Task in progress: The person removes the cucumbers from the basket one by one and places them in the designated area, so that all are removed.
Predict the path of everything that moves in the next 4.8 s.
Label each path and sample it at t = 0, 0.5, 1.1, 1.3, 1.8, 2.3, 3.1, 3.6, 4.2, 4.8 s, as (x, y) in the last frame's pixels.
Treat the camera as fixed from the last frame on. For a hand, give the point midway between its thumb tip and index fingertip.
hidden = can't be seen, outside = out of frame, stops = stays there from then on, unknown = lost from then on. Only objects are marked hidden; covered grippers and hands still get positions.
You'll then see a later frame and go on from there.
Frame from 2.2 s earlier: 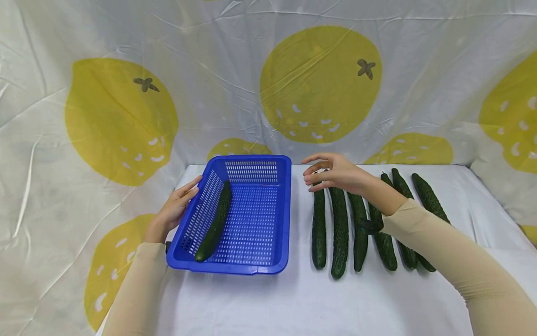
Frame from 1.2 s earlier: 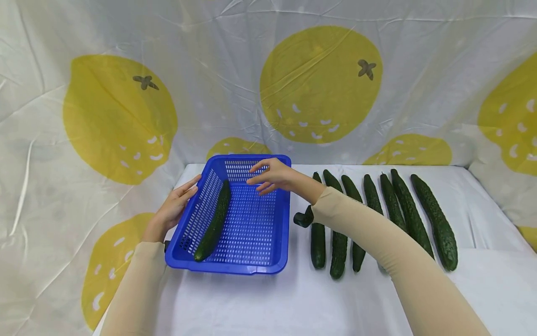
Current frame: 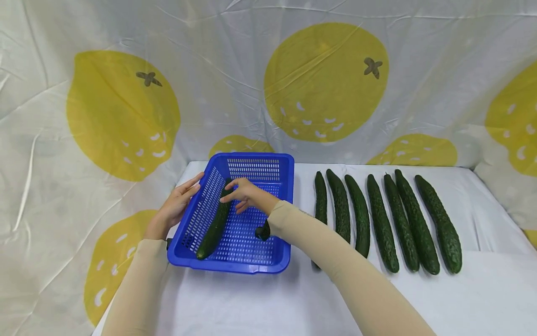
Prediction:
dark green cucumber: (218, 220) (218, 220) (218, 220) (218, 220) (220, 219) (227, 208) (256, 202) (274, 200) (301, 204) (332, 209)
right hand: (216, 195) (212, 201) (211, 205) (212, 204) (213, 201) (220, 187) (248, 177) (267, 175) (293, 177) (324, 181)

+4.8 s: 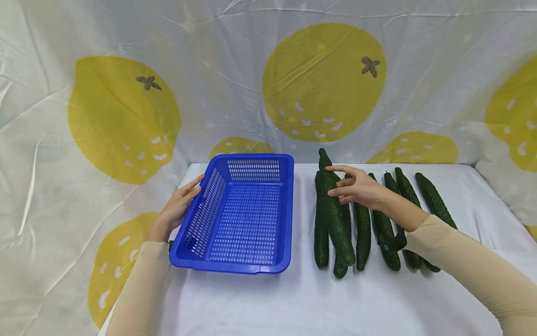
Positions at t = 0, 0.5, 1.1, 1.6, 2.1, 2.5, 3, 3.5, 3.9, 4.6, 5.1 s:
dark green cucumber: (332, 208) (354, 211) (383, 213) (403, 214) (425, 216) (442, 218) (463, 221) (472, 225) (470, 227) (467, 226) (466, 226)
right hand: (324, 180) (343, 183) (374, 183) (394, 185) (414, 187) (431, 187) (449, 190) (458, 195) (455, 199) (451, 201) (452, 202)

